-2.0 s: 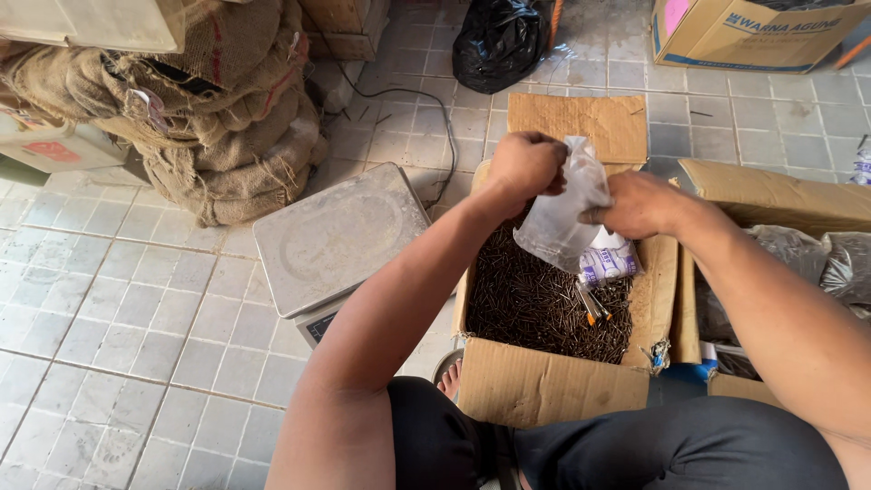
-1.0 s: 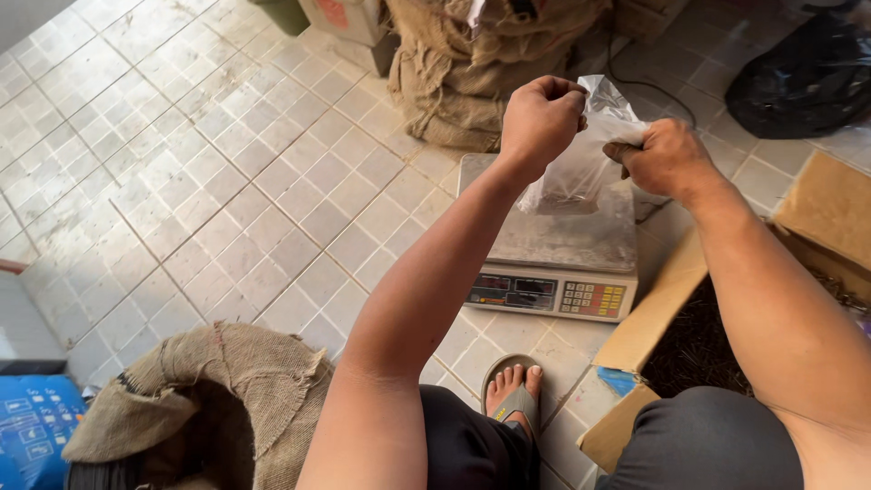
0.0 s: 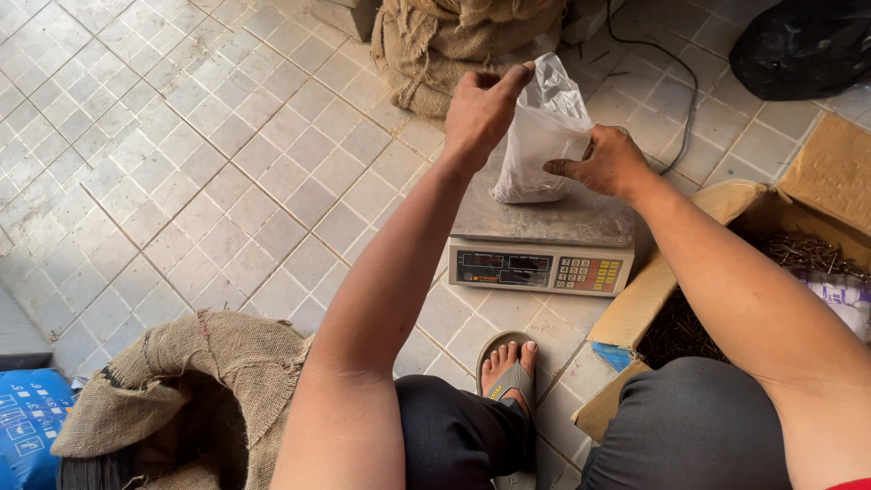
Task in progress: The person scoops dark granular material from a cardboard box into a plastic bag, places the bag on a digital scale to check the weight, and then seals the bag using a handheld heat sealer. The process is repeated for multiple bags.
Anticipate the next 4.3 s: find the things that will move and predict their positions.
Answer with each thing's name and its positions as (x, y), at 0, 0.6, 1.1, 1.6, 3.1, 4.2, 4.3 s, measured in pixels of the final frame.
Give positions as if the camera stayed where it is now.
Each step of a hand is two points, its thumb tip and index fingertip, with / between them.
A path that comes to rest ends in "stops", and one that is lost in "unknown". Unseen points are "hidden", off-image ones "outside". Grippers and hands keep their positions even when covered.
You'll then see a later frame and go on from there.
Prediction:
left hand: (530, 64)/(500, 81) (520, 55)/(488, 76) (457, 64)/(438, 91) (468, 67)/(440, 96) (398, 198)/(387, 188) stops
right hand: (541, 170)/(571, 148) (569, 197)/(591, 145) (596, 206)/(620, 149) (593, 195)/(621, 147) (614, 234)/(622, 206) stops

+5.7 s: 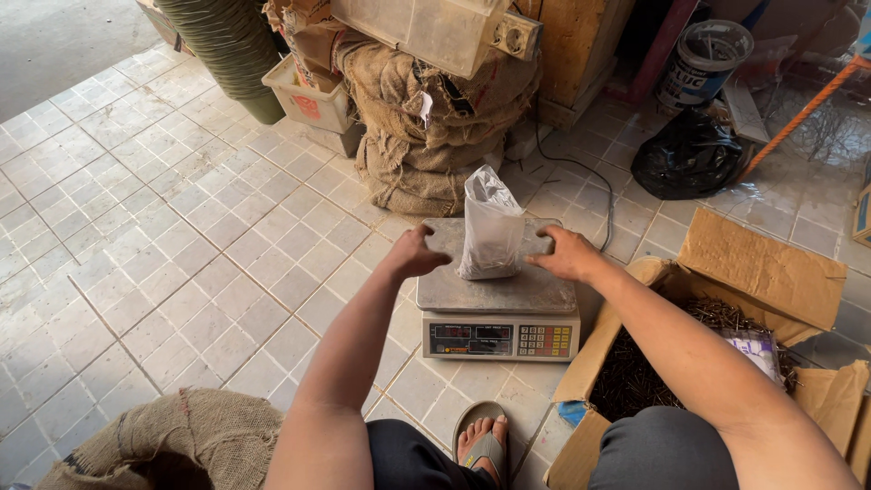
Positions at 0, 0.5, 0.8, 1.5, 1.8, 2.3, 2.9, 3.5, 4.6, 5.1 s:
clear plastic bag of nails: (491, 229) (490, 235) (529, 231) (744, 340) (706, 368) (692, 371) (703, 376) (707, 382) (690, 384) (676, 377)
left hand: (451, 264)/(434, 237) (486, 220)/(483, 212) (531, 211)/(534, 206) (771, 318)/(761, 316) (700, 346)/(695, 346) (690, 352)/(683, 353) (712, 348)/(694, 341) (691, 348)/(699, 348) (680, 352)/(673, 355) (650, 341)/(641, 335)
right hand: (524, 261)/(538, 239) (509, 222)/(510, 223) (566, 218)/(567, 229) (803, 350)/(789, 345) (753, 396)/(735, 392) (745, 389)/(746, 398) (761, 373)/(769, 385) (788, 393)/(779, 382) (758, 400)/(765, 401) (728, 400)/(732, 398)

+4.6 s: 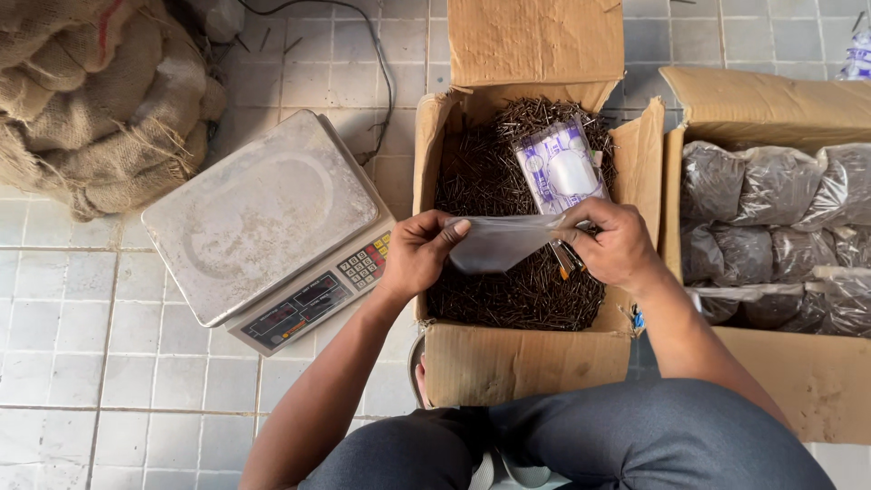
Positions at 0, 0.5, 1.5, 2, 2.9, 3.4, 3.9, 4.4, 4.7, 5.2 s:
clear plastic bag of nails: (498, 242) (482, 242) (488, 252) (491, 256) (485, 256) (496, 251) (498, 252) (490, 252) (492, 252) (507, 261)
left hand: (465, 225)/(462, 231) (435, 226)/(424, 225) (454, 252)/(452, 242) (449, 248)/(449, 243) (455, 269)/(452, 259) (466, 236)/(467, 221) (458, 251)/(466, 226) (460, 247)/(462, 231) (460, 249)/(459, 245) (468, 249)/(463, 242)
right hand: (554, 233)/(560, 231) (531, 247)/(530, 246) (530, 237)/(529, 233) (537, 236)/(536, 230) (522, 252)/(521, 248) (544, 243)/(539, 239) (544, 237)/(539, 227) (527, 254)/(523, 244) (531, 251)/(529, 252) (555, 247)/(555, 236)

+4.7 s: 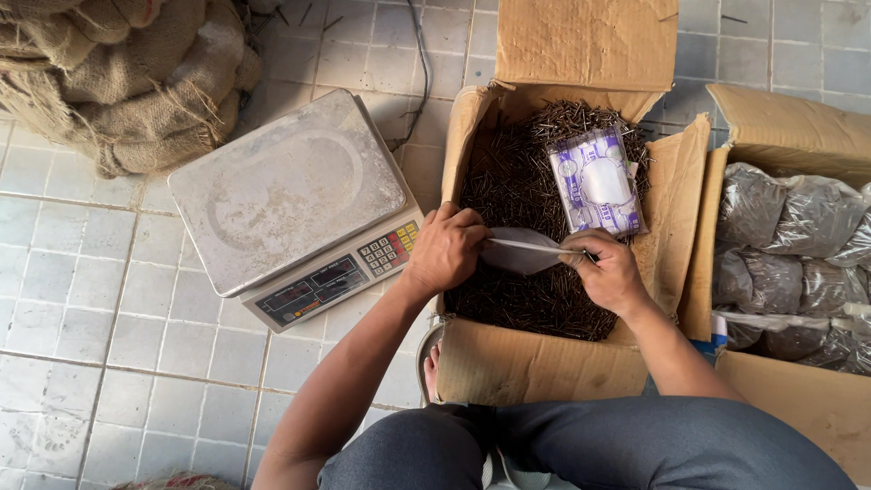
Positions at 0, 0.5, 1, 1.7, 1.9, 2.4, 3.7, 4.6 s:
clear plastic bag of nails: (521, 250) (533, 261) (542, 266) (529, 255) (531, 259) (548, 265) (530, 262) (519, 261)
left hand: (490, 244)/(489, 240) (496, 245)/(491, 238) (531, 291)/(534, 279) (505, 262)/(504, 253) (503, 266)/(507, 261) (515, 251)/(518, 249) (493, 239)/(497, 230) (484, 262)/(476, 247)
right hand: (561, 254)/(559, 254) (583, 252)/(584, 241) (577, 263)/(578, 253) (552, 265)/(551, 256) (548, 266)/(545, 254) (587, 269)/(585, 266) (566, 261)/(562, 251) (546, 268)/(548, 263)

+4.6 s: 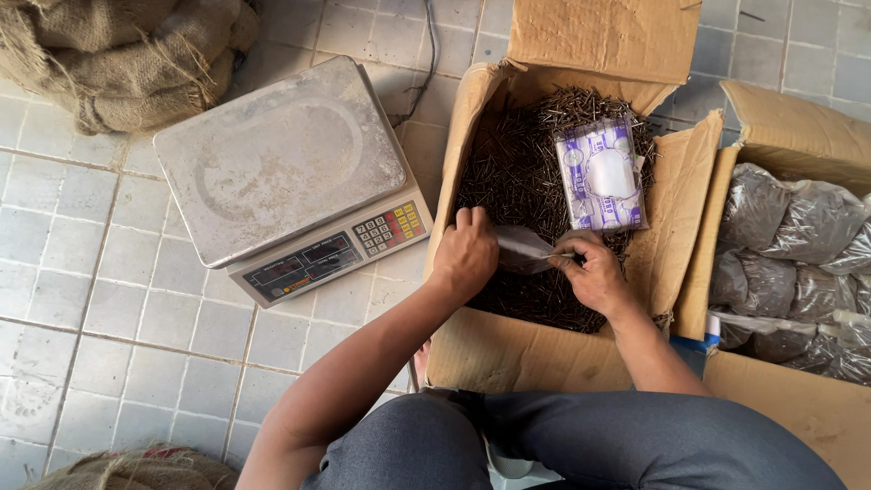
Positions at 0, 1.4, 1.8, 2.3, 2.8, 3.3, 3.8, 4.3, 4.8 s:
clear plastic bag of nails: (523, 249) (531, 259) (568, 280) (555, 270) (527, 253) (517, 254) (535, 254) (536, 255) (528, 249)
left hand: (487, 248)/(479, 232) (496, 260)/(492, 252) (531, 270)/(526, 261) (526, 244)/(524, 246) (486, 246)/(486, 240) (481, 247)/(480, 246) (522, 260)/(522, 258) (517, 246)/(520, 258) (512, 250)/(513, 252)
right hand: (548, 258)/(551, 252) (561, 261)/(565, 253) (601, 283)/(602, 274) (598, 262)/(598, 254) (562, 257)/(564, 246) (544, 267)/(542, 265) (546, 260)/(543, 264) (553, 261)/(555, 257) (551, 267)/(543, 268)

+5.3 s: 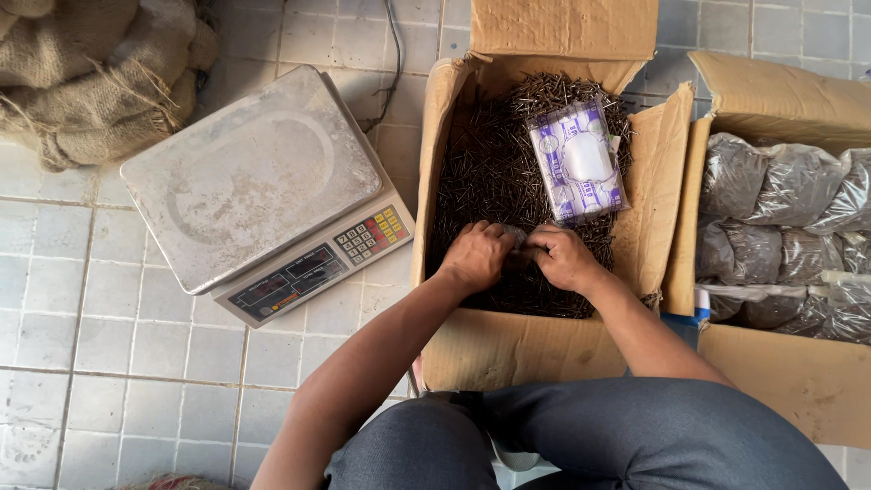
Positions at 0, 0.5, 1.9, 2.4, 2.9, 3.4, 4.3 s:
metal stapler with orange tips: hidden hidden (559, 232) (549, 226) (534, 227) (543, 235) (514, 241)
right hand: (530, 249)/(525, 251) (532, 242)/(528, 246) (565, 218)/(549, 237) (560, 230)/(554, 214) (535, 237)/(538, 225) (539, 234)/(549, 230) (526, 250)/(525, 225)

